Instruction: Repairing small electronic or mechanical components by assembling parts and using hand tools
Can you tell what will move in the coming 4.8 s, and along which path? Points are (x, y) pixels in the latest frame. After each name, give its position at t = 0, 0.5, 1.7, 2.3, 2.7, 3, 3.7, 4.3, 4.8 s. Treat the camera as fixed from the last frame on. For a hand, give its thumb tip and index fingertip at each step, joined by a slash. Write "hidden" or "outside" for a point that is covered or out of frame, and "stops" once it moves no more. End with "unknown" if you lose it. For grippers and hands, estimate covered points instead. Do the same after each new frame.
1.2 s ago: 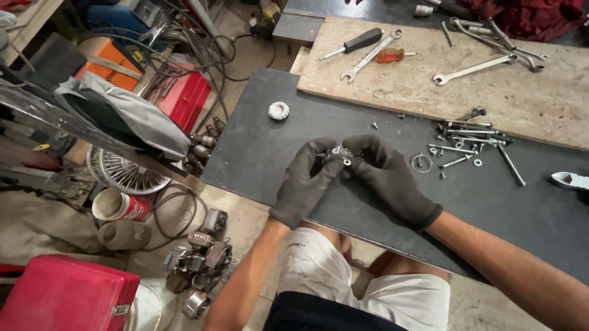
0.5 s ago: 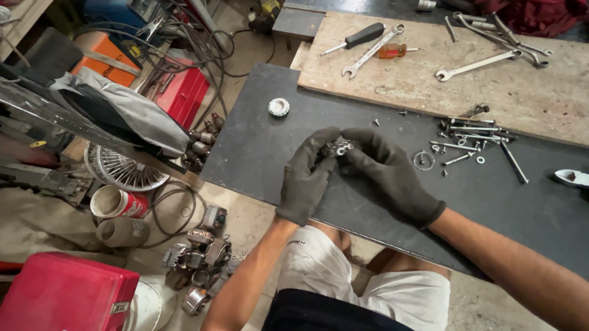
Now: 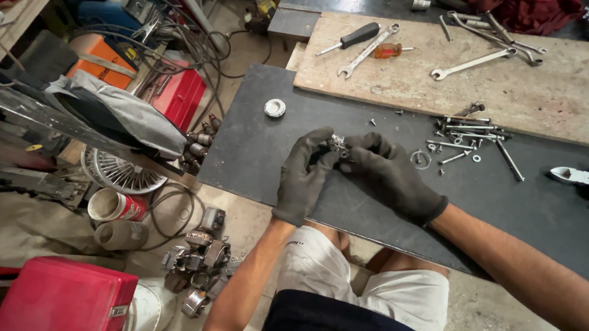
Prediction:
small tangled bunch of metal washers and wire bits: (339, 145) (348, 147) (353, 144) (417, 123) (431, 131) (440, 136) (459, 147) (423, 123) (394, 104)
left hand: (334, 150)/(326, 125) (329, 148)/(331, 140) (348, 157)/(344, 148) (326, 149)/(322, 146) (343, 149)/(342, 147) (432, 153)/(431, 151) (442, 158)/(446, 146) (481, 114)/(460, 98) (397, 64)/(419, 88)
right hand: (348, 149)/(348, 145) (341, 163)/(343, 129) (351, 140)/(350, 128) (428, 94)/(409, 116) (542, 89)/(505, 133) (546, 122)/(552, 141) (500, 118)/(447, 126) (525, 120)/(448, 124) (530, 114)/(438, 118)

